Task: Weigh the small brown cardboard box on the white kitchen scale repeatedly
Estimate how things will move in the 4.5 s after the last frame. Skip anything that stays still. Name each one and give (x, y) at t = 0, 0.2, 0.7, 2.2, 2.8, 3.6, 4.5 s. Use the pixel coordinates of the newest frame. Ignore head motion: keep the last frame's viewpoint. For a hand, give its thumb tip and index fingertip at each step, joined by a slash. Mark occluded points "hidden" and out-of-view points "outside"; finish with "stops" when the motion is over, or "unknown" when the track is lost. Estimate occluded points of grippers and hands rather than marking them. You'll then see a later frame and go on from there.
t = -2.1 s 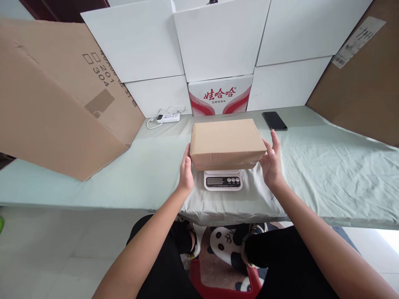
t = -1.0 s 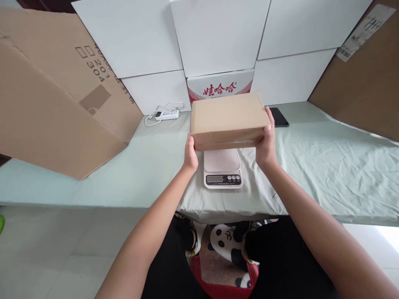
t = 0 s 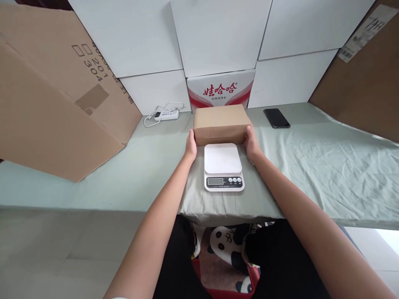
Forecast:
small brown cardboard box: (221, 125) (220, 122) (225, 135) (226, 139) (221, 121) (220, 125) (223, 139)
left hand: (189, 126)/(201, 127) (190, 125)/(201, 128) (182, 147)/(193, 136) (183, 150)/(198, 140) (192, 125)/(199, 123) (189, 128)/(199, 126) (180, 149)/(188, 140)
right hand: (247, 126)/(243, 117) (245, 122)/(239, 114) (251, 147)/(259, 125) (261, 148)/(261, 125) (241, 127)/(245, 111) unknown

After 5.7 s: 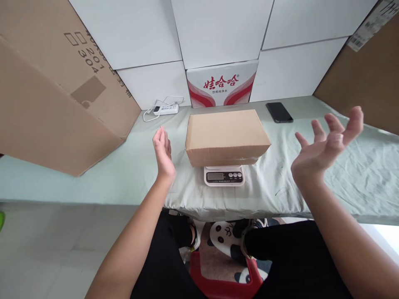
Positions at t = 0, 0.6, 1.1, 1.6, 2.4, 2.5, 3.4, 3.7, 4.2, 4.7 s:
small brown cardboard box: (226, 137) (225, 137) (223, 109) (221, 119) (222, 118) (223, 111) (227, 136) stops
left hand: (153, 138)/(163, 125) (177, 143)/(191, 132) (177, 119)/(190, 107) (188, 118)/(197, 115) (185, 120)/(201, 119) unknown

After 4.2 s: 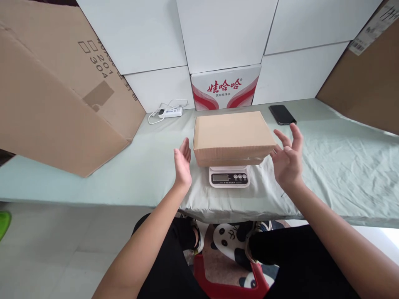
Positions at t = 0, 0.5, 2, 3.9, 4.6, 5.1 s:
small brown cardboard box: (234, 138) (234, 138) (226, 121) (237, 133) (226, 119) (227, 121)
left hand: (171, 145)/(188, 136) (186, 147)/(204, 136) (190, 124)/(201, 123) (196, 151)/(205, 140) (194, 125)/(204, 122) (197, 123)/(204, 124)
right hand: (279, 145)/(289, 125) (267, 145)/(266, 127) (248, 122)/(248, 113) unknown

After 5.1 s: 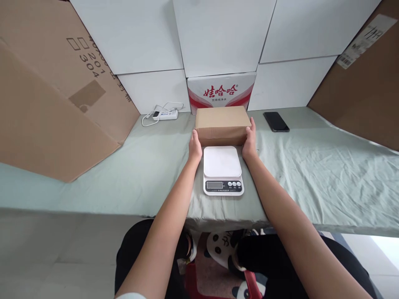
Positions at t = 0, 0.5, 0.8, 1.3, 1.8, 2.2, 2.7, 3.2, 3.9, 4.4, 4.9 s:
small brown cardboard box: (222, 126) (222, 125) (222, 126) (222, 126) (221, 125) (222, 122) (227, 145) stops
left hand: (191, 127)/(199, 128) (193, 126)/(198, 126) (190, 126)/(197, 127) (193, 126)/(199, 126) (193, 126)/(200, 125) (192, 132)/(194, 121) (193, 159)/(200, 150) (192, 163)/(200, 154) (193, 162)/(199, 153) (193, 162)/(200, 155) (190, 161)/(196, 151)
right hand: (246, 127)/(248, 117) (245, 126)/(243, 117) (243, 126)/(242, 117) (243, 126)/(242, 117) (243, 127)/(243, 115) (256, 128)/(255, 109) (262, 160)/(264, 137) (265, 160)/(264, 138) (264, 161)/(263, 140) (264, 160)/(263, 141) (262, 161)/(266, 138)

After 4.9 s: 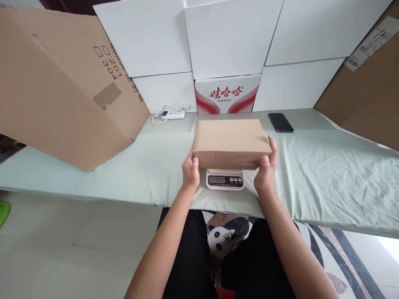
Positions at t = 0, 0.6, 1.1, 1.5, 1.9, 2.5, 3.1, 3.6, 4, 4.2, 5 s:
small brown cardboard box: (231, 144) (230, 113) (226, 126) (226, 126) (230, 124) (232, 144) (231, 145) (231, 144) (232, 124) (226, 123) (227, 125)
left hand: (196, 156)/(202, 147) (194, 121)/(204, 117) unknown
right hand: (262, 157)/(267, 136) (256, 124)/(261, 106) (249, 128)/(256, 116) (248, 128)/(252, 117) (256, 143)/(269, 118) (257, 159)/(268, 137) (259, 161)/(266, 138) (262, 160)/(269, 138) (266, 131)/(265, 113) (251, 120)/(251, 111) (249, 129)/(251, 117)

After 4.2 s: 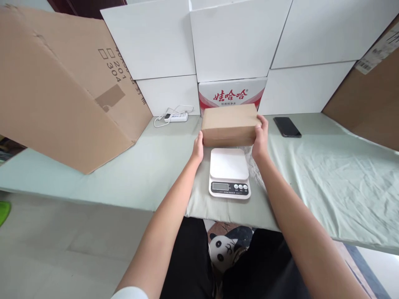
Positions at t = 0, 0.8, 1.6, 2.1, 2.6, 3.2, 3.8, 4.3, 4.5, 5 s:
small brown cardboard box: (230, 125) (231, 128) (239, 144) (237, 149) stops
left hand: (199, 126)/(211, 126) (198, 128)/(209, 128) (195, 167)/(208, 150) (195, 167)/(206, 150) (193, 167)/(200, 148) (182, 159)/(190, 144) (187, 160)/(195, 146) (188, 159)/(196, 146) unknown
right hand: (258, 123)/(257, 113) (254, 132)/(257, 120) (268, 169)/(281, 142) (265, 168)/(275, 144) (273, 166)/(284, 142) (285, 159)/(281, 140) (283, 161)/(277, 142) (279, 164)/(273, 145) (275, 166)/(270, 146) (270, 166)/(269, 147)

